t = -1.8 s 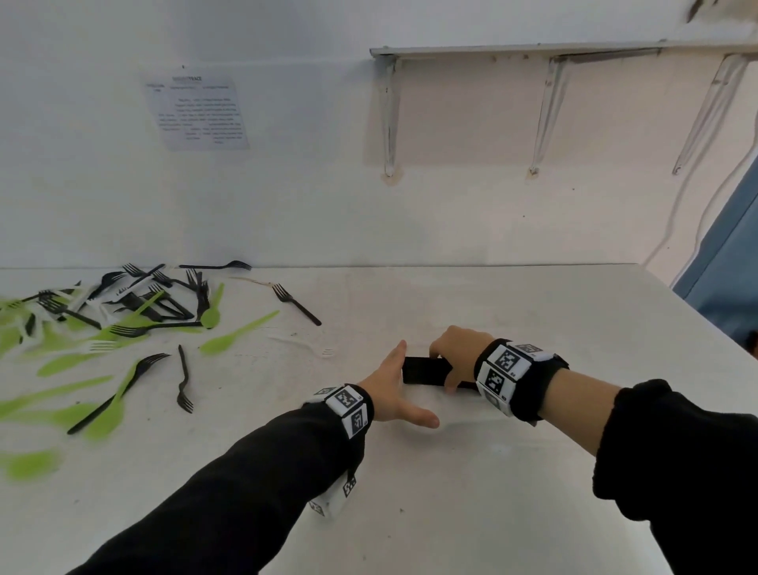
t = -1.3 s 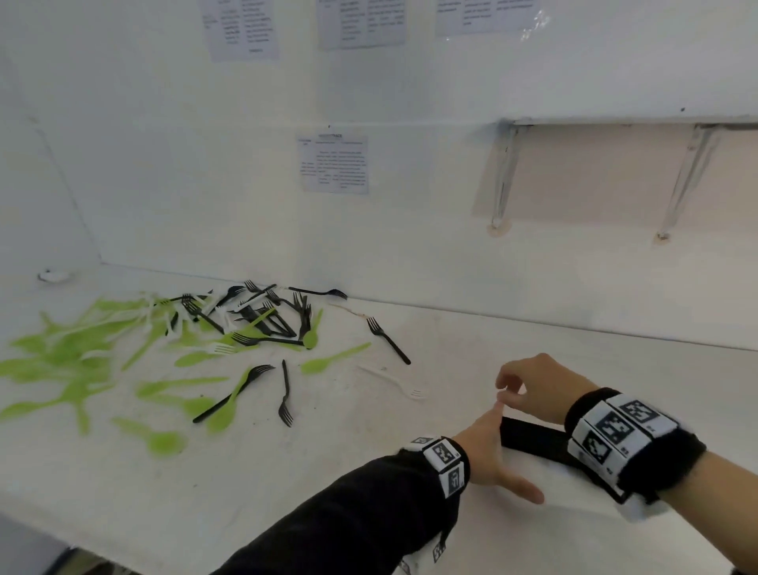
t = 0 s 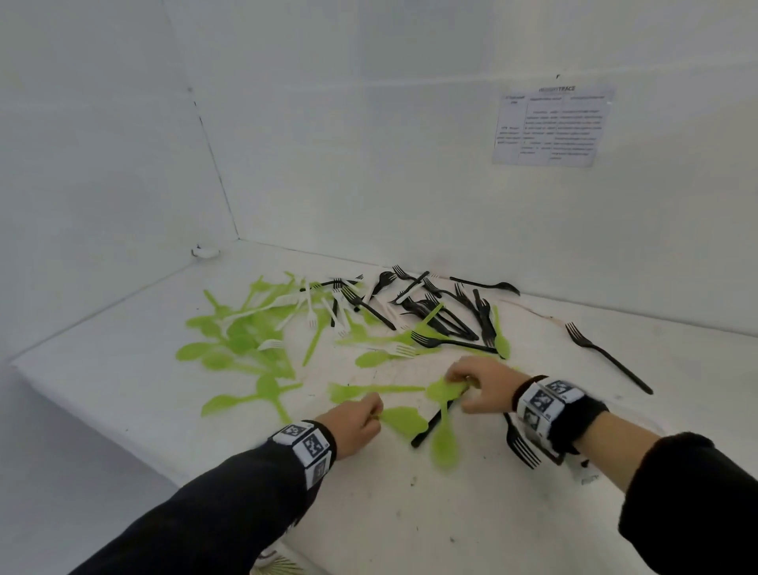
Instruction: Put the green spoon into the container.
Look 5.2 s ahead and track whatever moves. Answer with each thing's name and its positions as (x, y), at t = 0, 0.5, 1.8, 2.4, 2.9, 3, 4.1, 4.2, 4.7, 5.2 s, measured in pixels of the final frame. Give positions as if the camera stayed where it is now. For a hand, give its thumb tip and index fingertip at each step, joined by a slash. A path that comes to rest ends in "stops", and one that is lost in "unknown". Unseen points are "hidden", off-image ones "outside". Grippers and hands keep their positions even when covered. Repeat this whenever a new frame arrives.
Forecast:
bunch of green spoons: (396, 418) (402, 413) (365, 315) (307, 290) (249, 321) (249, 328) (209, 328) (202, 319) (169, 304) (201, 327)
bunch of green spoons: (447, 394) (454, 386) (444, 286) (344, 288) (341, 297) (317, 303) (286, 312) (280, 308) (242, 327) (266, 294)
left hand: (375, 420)/(376, 419) (390, 404)/(392, 389) (370, 335)/(369, 321) (309, 287)/(313, 304) (241, 329)/(243, 330) (237, 345)/(240, 341) (215, 341)/(207, 346) (211, 326)/(203, 335) (189, 306)/(177, 314) (197, 344)/(190, 332)
right hand: (454, 405)/(444, 379) (457, 392)/(453, 377) (445, 299)/(448, 302) (350, 304)/(352, 312) (341, 314)/(348, 317) (321, 321)/(326, 324) (288, 333)/(289, 334) (280, 331)/(284, 328) (258, 336)/(265, 337) (272, 302)/(289, 306)

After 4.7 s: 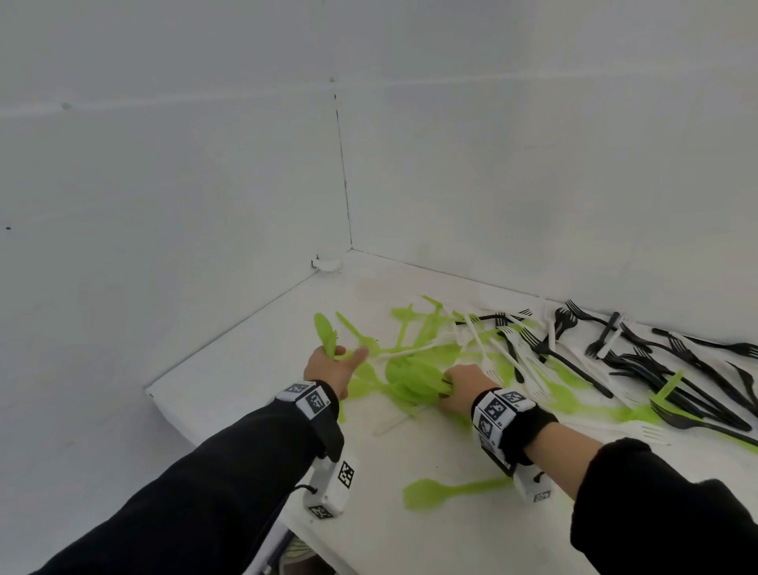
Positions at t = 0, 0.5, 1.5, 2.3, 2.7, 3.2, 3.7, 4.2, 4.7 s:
bunch of green spoons: (328, 340) (347, 364) (329, 306) (368, 321) (423, 318) (520, 337) (643, 385) (688, 401) (669, 383)
bunch of green spoons: (420, 379) (447, 337) (440, 325) (441, 329) (497, 314) (654, 296) (709, 388) (747, 406) (752, 406)
left hand: (360, 348)/(345, 357) (357, 391)/(341, 371) (343, 300)/(346, 319) (376, 316)/(380, 337) (429, 342)/(439, 330) (525, 350)/(534, 358) (648, 391)/(664, 410) (694, 418)/(726, 435) (654, 398)/(683, 402)
right hand: (439, 392)/(447, 393) (454, 348)/(467, 352) (432, 340)/(445, 348) (436, 351)/(451, 350) (482, 328)/(482, 328) (623, 308)/(635, 314) (667, 390)/(671, 397) (695, 405)/(705, 419) (711, 400)/(716, 409)

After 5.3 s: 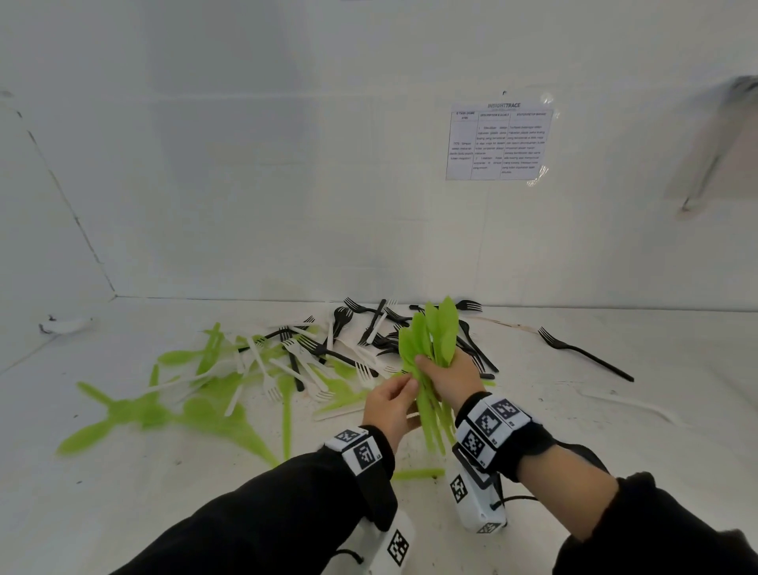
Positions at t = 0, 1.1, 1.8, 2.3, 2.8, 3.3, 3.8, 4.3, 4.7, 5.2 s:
bunch of green spoons: (413, 370) (407, 371) (394, 356) (392, 365) (387, 365) (393, 369) (391, 374) (387, 378) (386, 377) (389, 372)
bunch of green spoons: (437, 350) (433, 360) (424, 352) (419, 349) (422, 356) (425, 357) (416, 357) (415, 354) (418, 354) (423, 359)
left hand: (413, 383)/(423, 379) (412, 384)/(415, 375) (398, 378)/(394, 355) (400, 389)/(399, 368) (392, 382)/(400, 366) stops
right hand: (414, 356)/(417, 352) (412, 376)/(410, 368) (400, 361)/(398, 360) (394, 365)/(397, 360) (394, 376)/(396, 373) (398, 375)/(401, 373) (396, 372)/(398, 380) (398, 369)/(401, 376) (394, 373)/(397, 374) (397, 377)/(394, 375)

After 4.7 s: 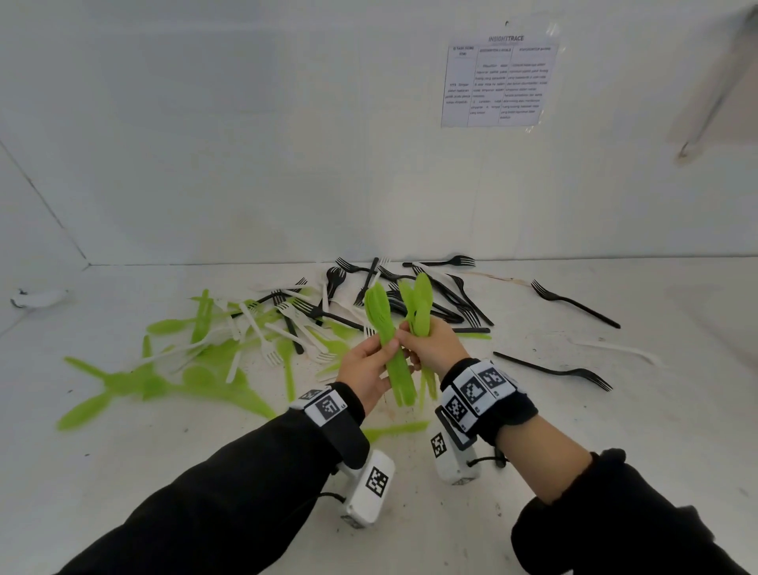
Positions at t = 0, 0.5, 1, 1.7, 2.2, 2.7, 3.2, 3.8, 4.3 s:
bunch of green spoons: (419, 314) (424, 318) (422, 319) (421, 322) (423, 326) (424, 322) (419, 324) (411, 327) (417, 325)
right hand: (396, 334)/(399, 335) (400, 337)/(396, 335) (395, 340)/(404, 338) (401, 340)/(396, 341) (401, 345)/(397, 347) (403, 346)/(400, 346) (397, 344)/(401, 344) (390, 352)/(396, 348) (397, 340)/(398, 339)

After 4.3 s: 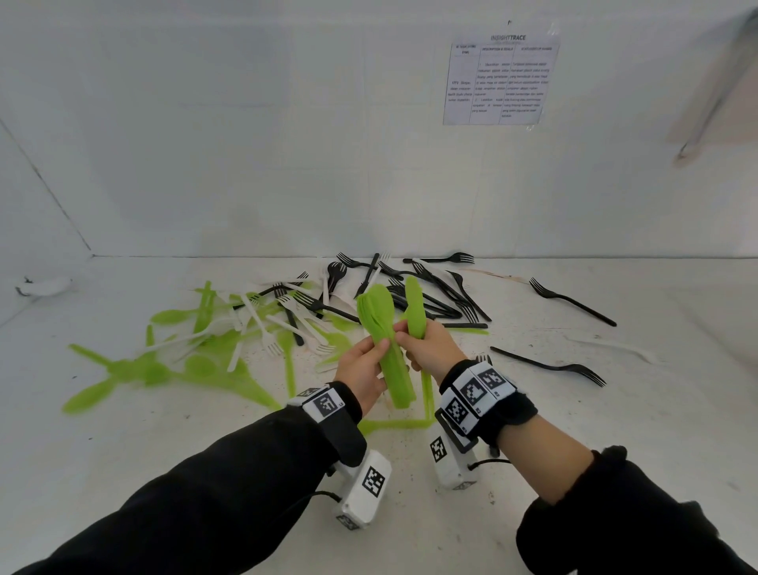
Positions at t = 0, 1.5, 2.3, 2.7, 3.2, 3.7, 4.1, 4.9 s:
bunch of green spoons: (386, 340) (390, 345) (385, 350) (373, 349) (346, 352) (238, 363) (144, 392) (80, 402)
bunch of green spoons: (416, 318) (390, 345) (385, 350) (373, 349) (346, 352) (238, 363) (144, 392) (80, 402)
small bunch of green spoons: hidden (91, 395) (91, 395) (91, 395) (91, 395) (91, 395) (91, 395) (121, 366)
left hand: (388, 341)/(398, 332) (397, 350)/(401, 335) (395, 356)/(399, 343) (383, 356)/(386, 339) (357, 357)/(361, 340) (250, 365)/(254, 350) (158, 390)/(160, 382) (100, 401)/(97, 393)
right hand: (396, 332)/(396, 331) (391, 331)/(383, 335) (391, 332)/(378, 322) (379, 340)/(381, 334) (352, 334)/(345, 340) (237, 347)/(230, 358) (177, 365)/(172, 361) (128, 374)/(119, 363)

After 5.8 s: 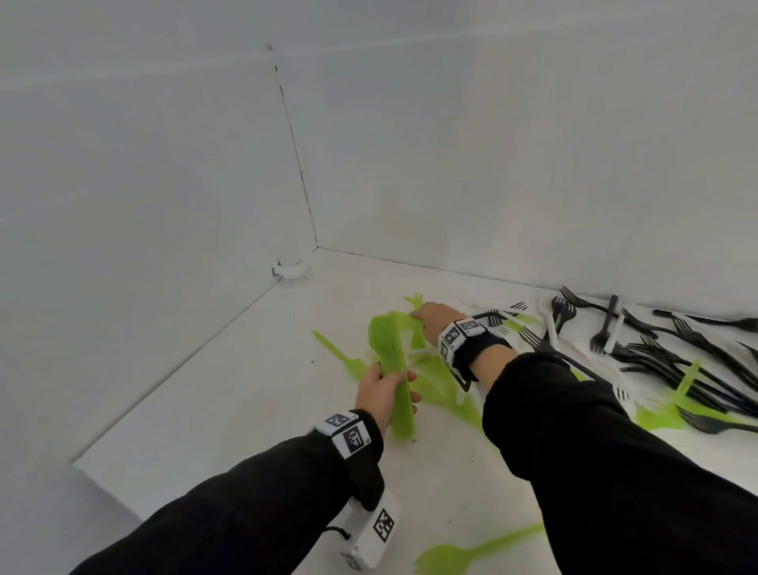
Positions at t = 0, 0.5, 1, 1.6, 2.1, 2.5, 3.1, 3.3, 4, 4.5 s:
bunch of green spoons: (393, 372) (396, 371) (392, 376) (405, 378) (464, 389) (543, 423) (600, 449) (610, 456) (613, 460) (571, 445)
bunch of green spoons: (393, 372) (396, 371) (392, 376) (405, 378) (464, 389) (543, 423) (600, 449) (610, 456) (613, 460) (571, 445)
small bunch of green spoons: (406, 321) (411, 322) (400, 316) (443, 250) (497, 347) (602, 387) (637, 423) (649, 422) (641, 461) (585, 456)
left hand: (404, 374)/(406, 369) (406, 376)/(407, 369) (402, 377)/(404, 370) (415, 382)/(417, 377) (476, 378)/(483, 379) (563, 428)/(567, 416) (635, 455)/(623, 443) (639, 465)/(629, 439) (639, 469)/(635, 448) (599, 450)/(591, 426)
right hand: (427, 325)/(414, 314) (435, 331)/(418, 310) (409, 324)/(409, 313) (437, 265)/(436, 268) (481, 353)/(483, 368) (562, 396)/(572, 406) (624, 439)/(602, 449) (638, 445)/(615, 439) (627, 449)/(610, 434) (581, 426)/(574, 412)

